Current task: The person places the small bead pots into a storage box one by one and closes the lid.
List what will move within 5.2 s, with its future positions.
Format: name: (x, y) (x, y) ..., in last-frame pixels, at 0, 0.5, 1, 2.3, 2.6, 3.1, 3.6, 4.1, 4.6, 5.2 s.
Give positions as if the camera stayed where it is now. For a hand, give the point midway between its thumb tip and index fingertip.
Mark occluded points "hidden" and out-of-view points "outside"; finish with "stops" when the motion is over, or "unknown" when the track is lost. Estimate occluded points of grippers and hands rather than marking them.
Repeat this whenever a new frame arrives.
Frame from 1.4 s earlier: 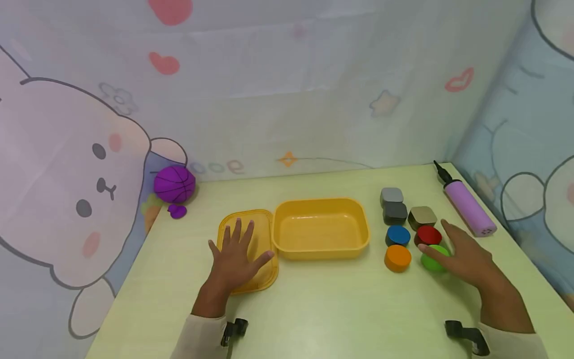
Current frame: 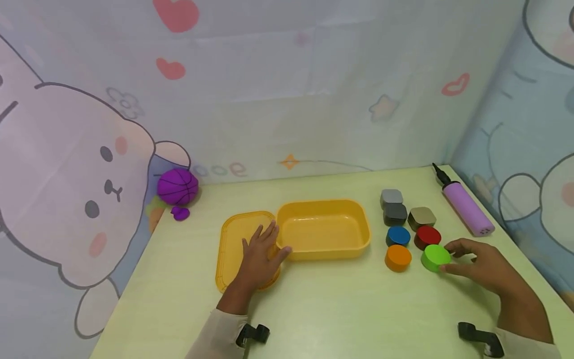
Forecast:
green round bead pot: (436, 258) (438, 259) (441, 259) (369, 216) (350, 212) (324, 214) (306, 213) (298, 215) (297, 223) (291, 223)
right hand: (428, 254) (429, 253) (433, 253) (365, 215) (345, 213) (319, 212) (303, 211) (296, 213) (295, 217) (293, 219)

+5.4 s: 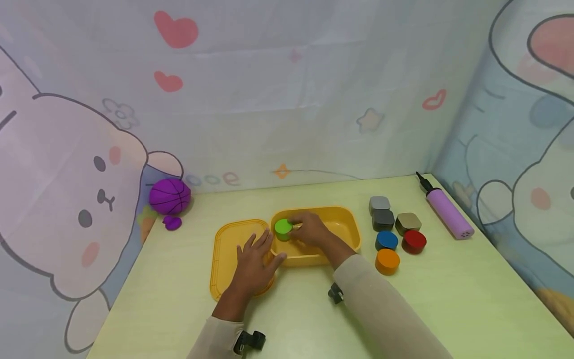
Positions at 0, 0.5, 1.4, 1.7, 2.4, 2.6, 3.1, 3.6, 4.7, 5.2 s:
red round bead pot: (413, 242) (413, 242) (413, 242) (413, 242) (413, 242) (413, 242) (413, 242) (415, 241) (418, 238) (417, 224)
right hand: (286, 224) (299, 219) (348, 220) (369, 220) (404, 221) (409, 224) (408, 232) (406, 235) (409, 232) (411, 221)

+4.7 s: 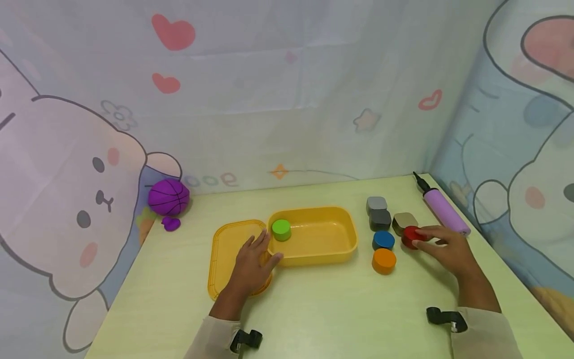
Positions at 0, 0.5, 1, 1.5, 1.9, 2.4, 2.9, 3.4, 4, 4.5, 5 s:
red round bead pot: (413, 237) (412, 223) (392, 211) (355, 214) (338, 215) (325, 214) (316, 218) (311, 218) (307, 218) (305, 219) (303, 224)
right hand: (406, 232) (407, 220) (386, 211) (353, 213) (336, 215) (323, 214) (314, 216) (310, 216) (305, 217) (303, 219) (301, 223)

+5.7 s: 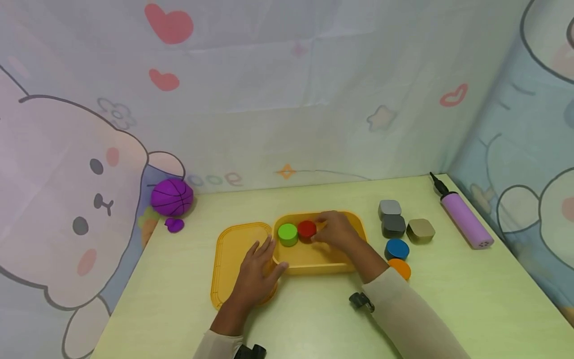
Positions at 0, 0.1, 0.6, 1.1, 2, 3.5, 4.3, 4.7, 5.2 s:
blue round bead pot: (396, 250) (396, 250) (396, 250) (396, 250) (396, 250) (398, 249) (399, 239) (388, 230) (354, 225)
right hand: (310, 226) (312, 224) (336, 216) (377, 222) (394, 241) (394, 243) (398, 236) (388, 228) (355, 224)

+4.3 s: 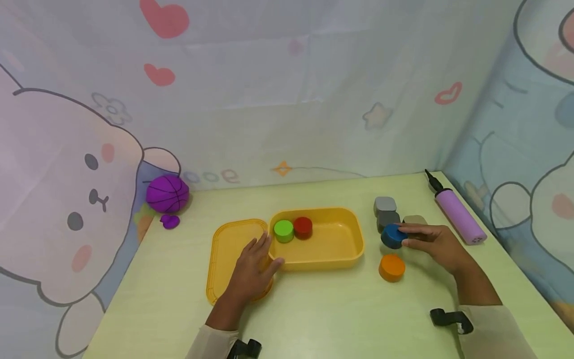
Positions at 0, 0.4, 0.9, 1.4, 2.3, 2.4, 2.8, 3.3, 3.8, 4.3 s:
blue round bead pot: (393, 235) (382, 226) (348, 221) (317, 230) (290, 243) (291, 243) (288, 247) (282, 248) stops
right hand: (392, 232) (383, 224) (350, 220) (318, 228) (291, 239) (290, 240) (289, 244) (287, 246) (291, 241) (310, 237)

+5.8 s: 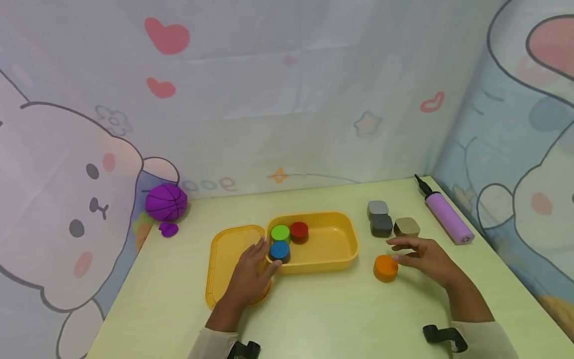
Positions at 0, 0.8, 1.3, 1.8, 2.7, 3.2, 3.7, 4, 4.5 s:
orange round bead pot: (386, 268) (385, 268) (386, 266) (384, 251) (342, 235) (314, 238) (303, 243) (303, 247) (303, 250)
right hand: (383, 246) (380, 259) (382, 257) (381, 244) (342, 232) (314, 236) (303, 240) (302, 243) (302, 247)

